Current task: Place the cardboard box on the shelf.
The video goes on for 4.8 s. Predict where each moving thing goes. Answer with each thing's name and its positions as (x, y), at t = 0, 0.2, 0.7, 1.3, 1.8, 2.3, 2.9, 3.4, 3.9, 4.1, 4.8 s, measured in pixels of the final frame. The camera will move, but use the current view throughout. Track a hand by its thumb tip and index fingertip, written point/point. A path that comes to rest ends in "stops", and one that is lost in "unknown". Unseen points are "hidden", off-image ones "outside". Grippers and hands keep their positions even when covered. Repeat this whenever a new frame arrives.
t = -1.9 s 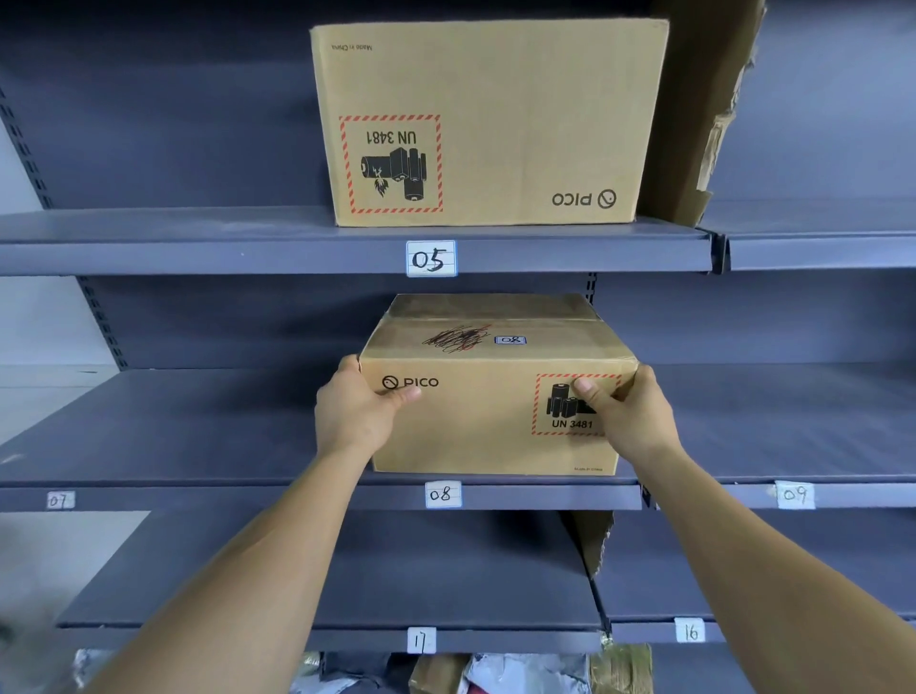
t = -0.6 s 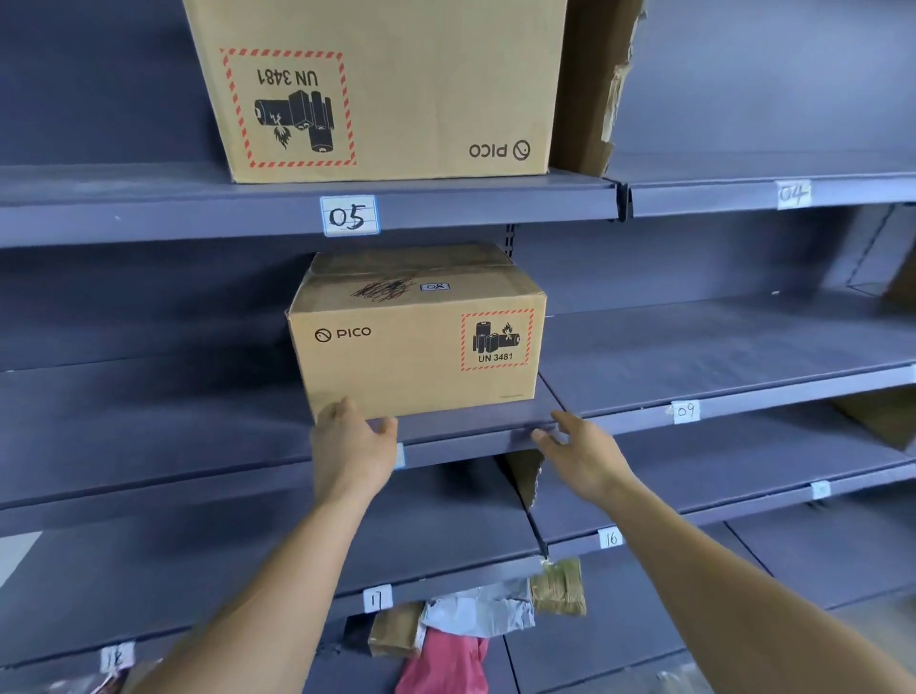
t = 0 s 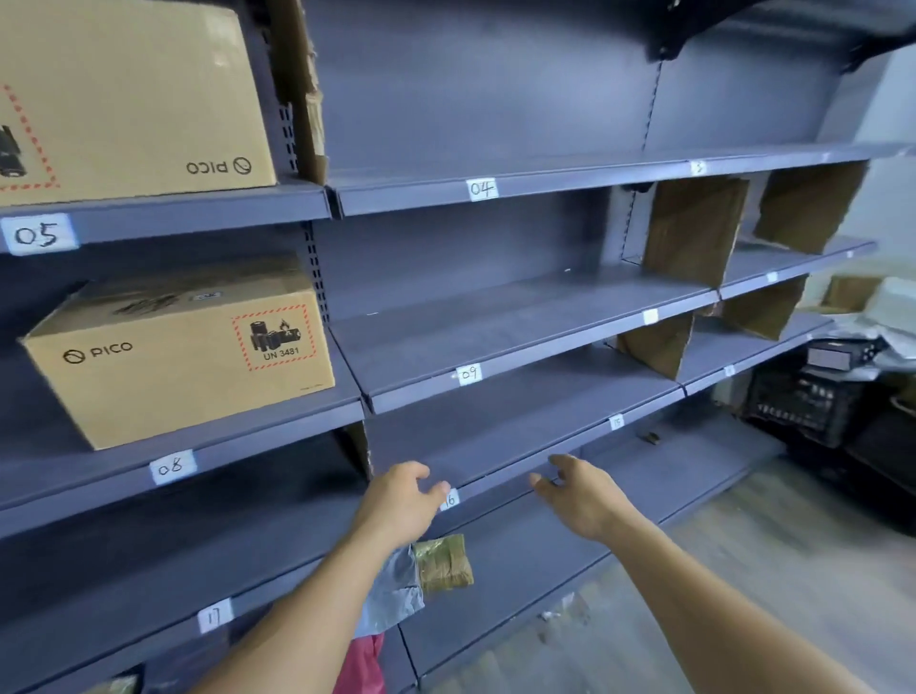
left hand: (446, 478)/(425, 463) (544, 487)/(522, 480) (704, 472)/(676, 457) (820, 422)/(800, 416) outside outside outside outside outside outside outside
right hand: (530, 470)/(551, 452) (625, 492)/(642, 481) (795, 497)/(814, 499) (909, 456)/outside outside outside outside outside outside outside outside

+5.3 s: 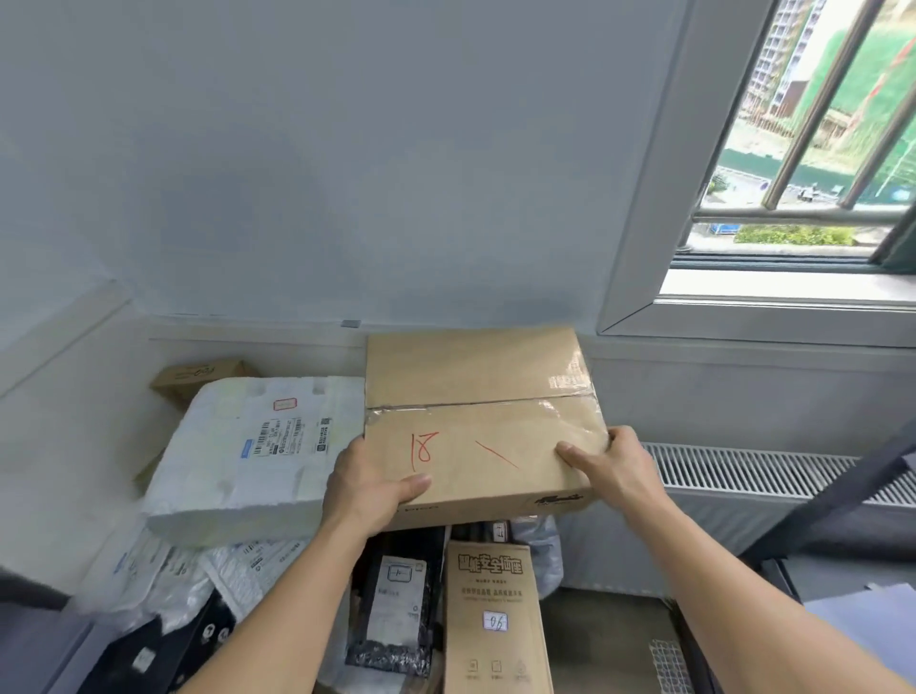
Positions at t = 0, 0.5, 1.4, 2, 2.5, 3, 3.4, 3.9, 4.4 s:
PICO cardboard box marked with red 18: (482, 424) (446, 433) (216, 597) outside hidden hidden hidden hidden hidden
left hand: (429, 480)/(391, 448) (377, 589)/(310, 524) outside unknown
right hand: (559, 444)/(598, 440) (557, 506)/(591, 465) outside/(377, 667) outside unknown

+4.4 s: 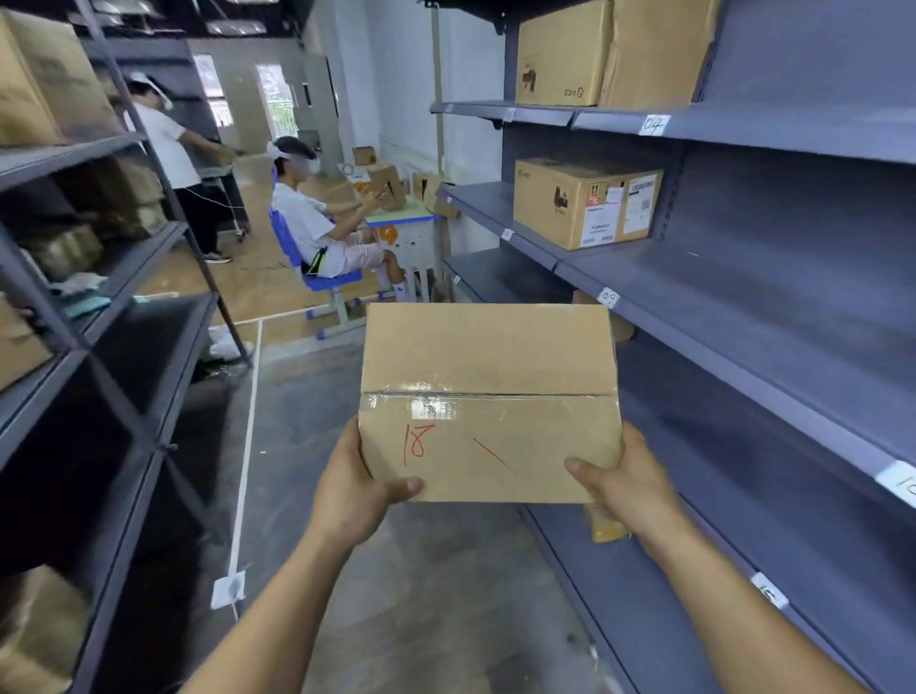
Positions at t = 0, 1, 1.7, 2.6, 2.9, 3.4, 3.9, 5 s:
PICO cardboard box marked with red 18: (491, 402) (405, 304) (398, 272) (419, 259) (427, 252) (436, 247) (442, 243) (466, 253)
left hand: (419, 490)/(387, 425) (355, 336)/(337, 307) (357, 289)/(346, 268) (371, 258)/(380, 242) (380, 247)/(389, 232) (395, 241)/(404, 222) (407, 238)/(417, 223) (448, 231)/(443, 231)
right hand: (565, 461)/(590, 425) (431, 321)/(454, 314) (419, 283)/(429, 277) (415, 266)/(441, 270) (423, 258)/(450, 268) (425, 252)/(440, 259) (431, 251)/(429, 245) (467, 246)/(472, 257)

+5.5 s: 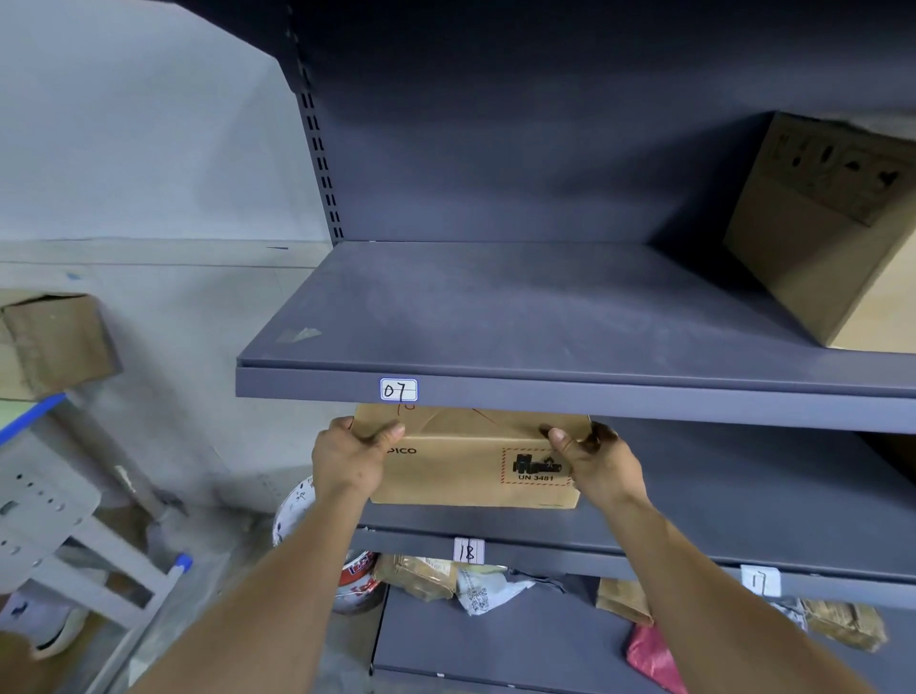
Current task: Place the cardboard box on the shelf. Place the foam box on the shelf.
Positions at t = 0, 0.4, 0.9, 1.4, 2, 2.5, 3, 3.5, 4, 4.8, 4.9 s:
left hand: (399, 423)/(372, 433) (399, 412)/(369, 421) (403, 494)/(384, 472) (446, 596)/(430, 544) outside unknown
right hand: (553, 431)/(569, 435) (548, 417)/(565, 424) (558, 494)/(563, 483) (580, 615)/(611, 576) outside unknown

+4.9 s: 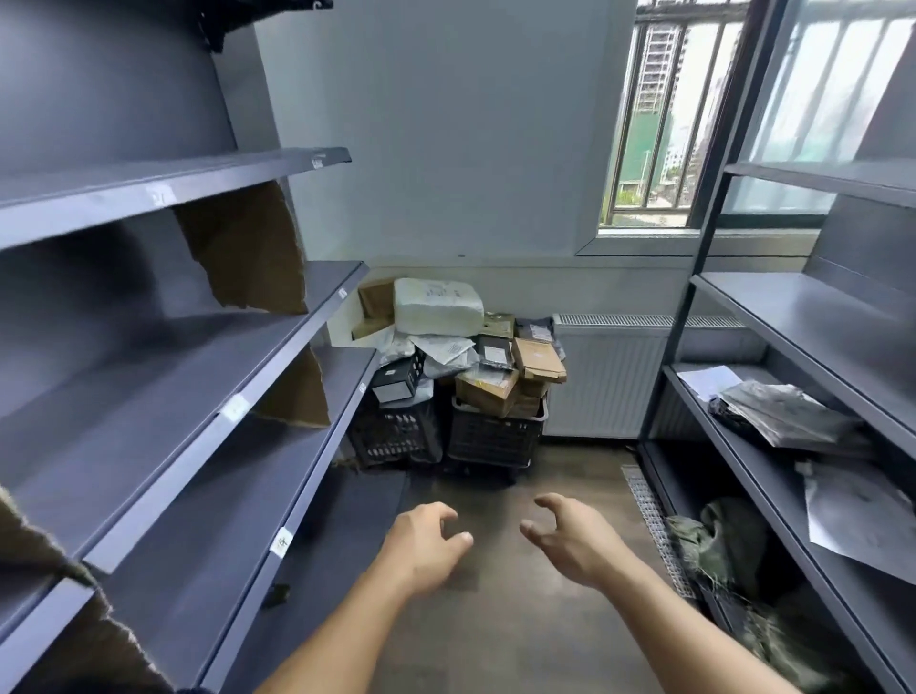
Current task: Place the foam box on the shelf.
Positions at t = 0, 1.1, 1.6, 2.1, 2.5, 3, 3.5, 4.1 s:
white taped foam box: (438, 306) (438, 306) (438, 306) (439, 304) (436, 317) (438, 309) (453, 278) (461, 256)
left hand: (468, 533)/(455, 513) (467, 331)/(456, 331) (434, 296)/(426, 297) (416, 286)/(404, 287) (416, 294)/(399, 301) (416, 292)/(401, 295) (429, 268)/(412, 271) (435, 255)/(416, 253)
right hand: (520, 520)/(537, 494) (497, 325)/(503, 322) (476, 297)/(482, 299) (470, 293)/(481, 294) (469, 299)/(477, 307) (471, 292)/(477, 299) (486, 266)/(493, 270) (499, 250)/(506, 250)

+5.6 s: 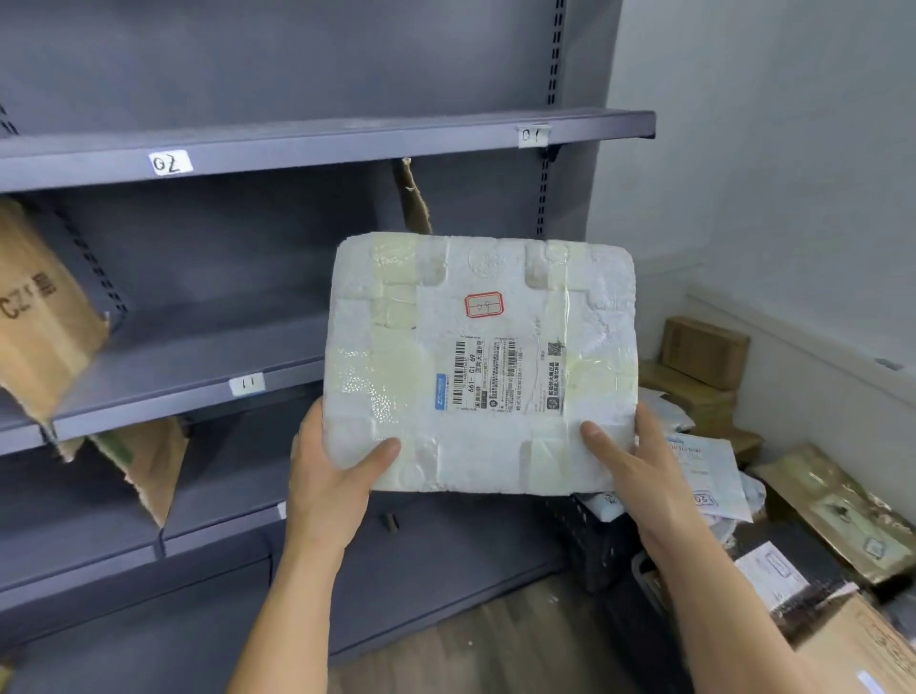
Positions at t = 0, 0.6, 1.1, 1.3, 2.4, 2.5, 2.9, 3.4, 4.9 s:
white taped foam box: (481, 363) (320, 438) (22, 617) outside outside outside outside outside outside
left hand: (398, 442)/(344, 392) (241, 604)/(125, 567) outside outside outside outside outside outside outside
right hand: (586, 425)/(600, 397) (457, 465)/(470, 408) (268, 575)/(287, 495) (119, 635)/(151, 541) outside outside outside outside outside

